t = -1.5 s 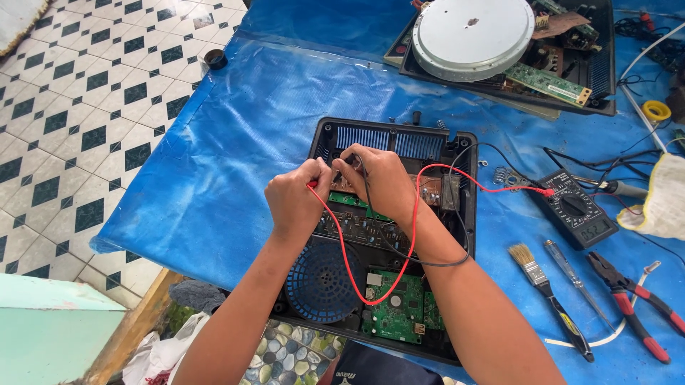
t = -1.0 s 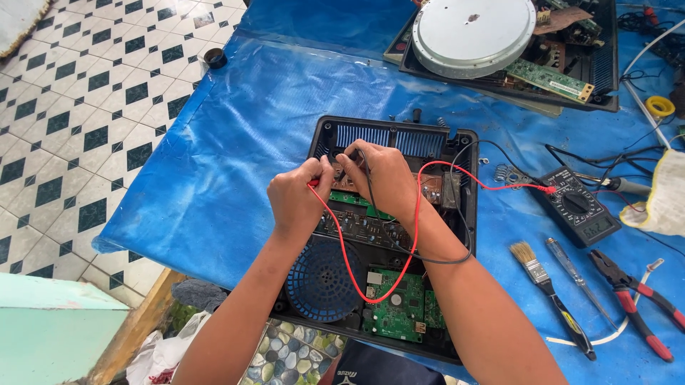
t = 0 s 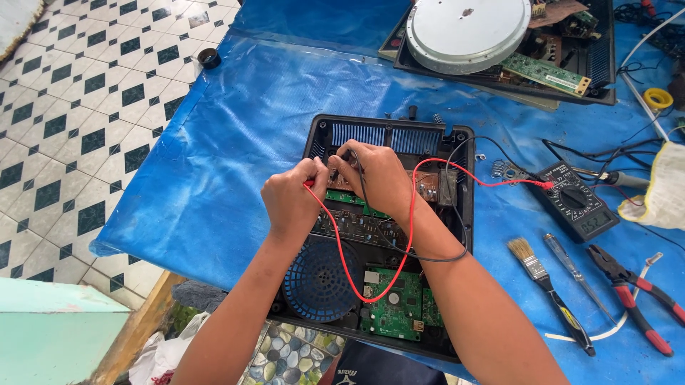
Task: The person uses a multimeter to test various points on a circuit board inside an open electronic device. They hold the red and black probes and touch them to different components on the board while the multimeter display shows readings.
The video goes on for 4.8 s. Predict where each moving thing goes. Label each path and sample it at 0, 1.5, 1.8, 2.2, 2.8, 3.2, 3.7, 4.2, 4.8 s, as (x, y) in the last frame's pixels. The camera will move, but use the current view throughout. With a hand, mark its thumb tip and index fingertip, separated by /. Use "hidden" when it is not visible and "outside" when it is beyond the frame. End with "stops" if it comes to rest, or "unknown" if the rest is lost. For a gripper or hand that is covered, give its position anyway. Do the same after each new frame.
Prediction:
left hand: (314, 161)/(314, 191) (326, 155)/(319, 181) stops

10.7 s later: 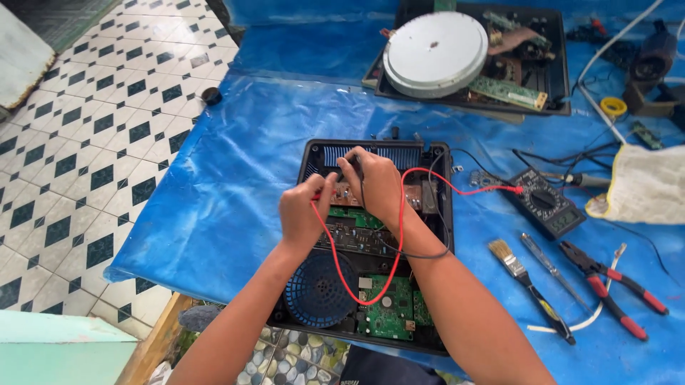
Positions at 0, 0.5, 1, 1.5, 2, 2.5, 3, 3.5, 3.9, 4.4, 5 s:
left hand: (337, 178)/(326, 199) (324, 171)/(318, 197) stops

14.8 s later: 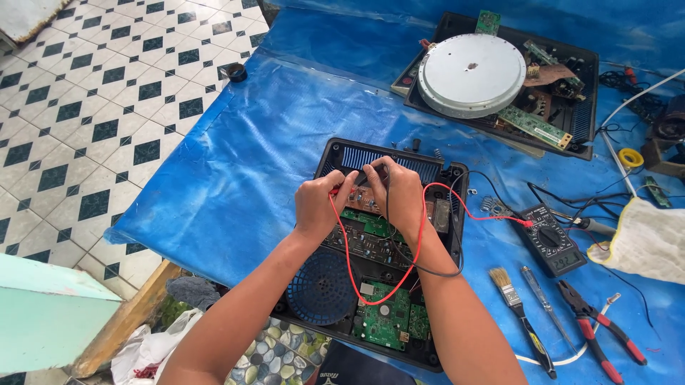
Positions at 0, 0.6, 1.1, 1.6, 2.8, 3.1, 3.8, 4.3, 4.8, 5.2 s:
left hand: (355, 175)/(346, 195) (355, 175)/(345, 195) (355, 174)/(344, 196) (339, 172)/(334, 200) (342, 172)/(337, 200) (342, 172)/(336, 199) (349, 171)/(341, 196) (359, 163)/(347, 189) (351, 165)/(345, 193) (350, 165)/(344, 193)

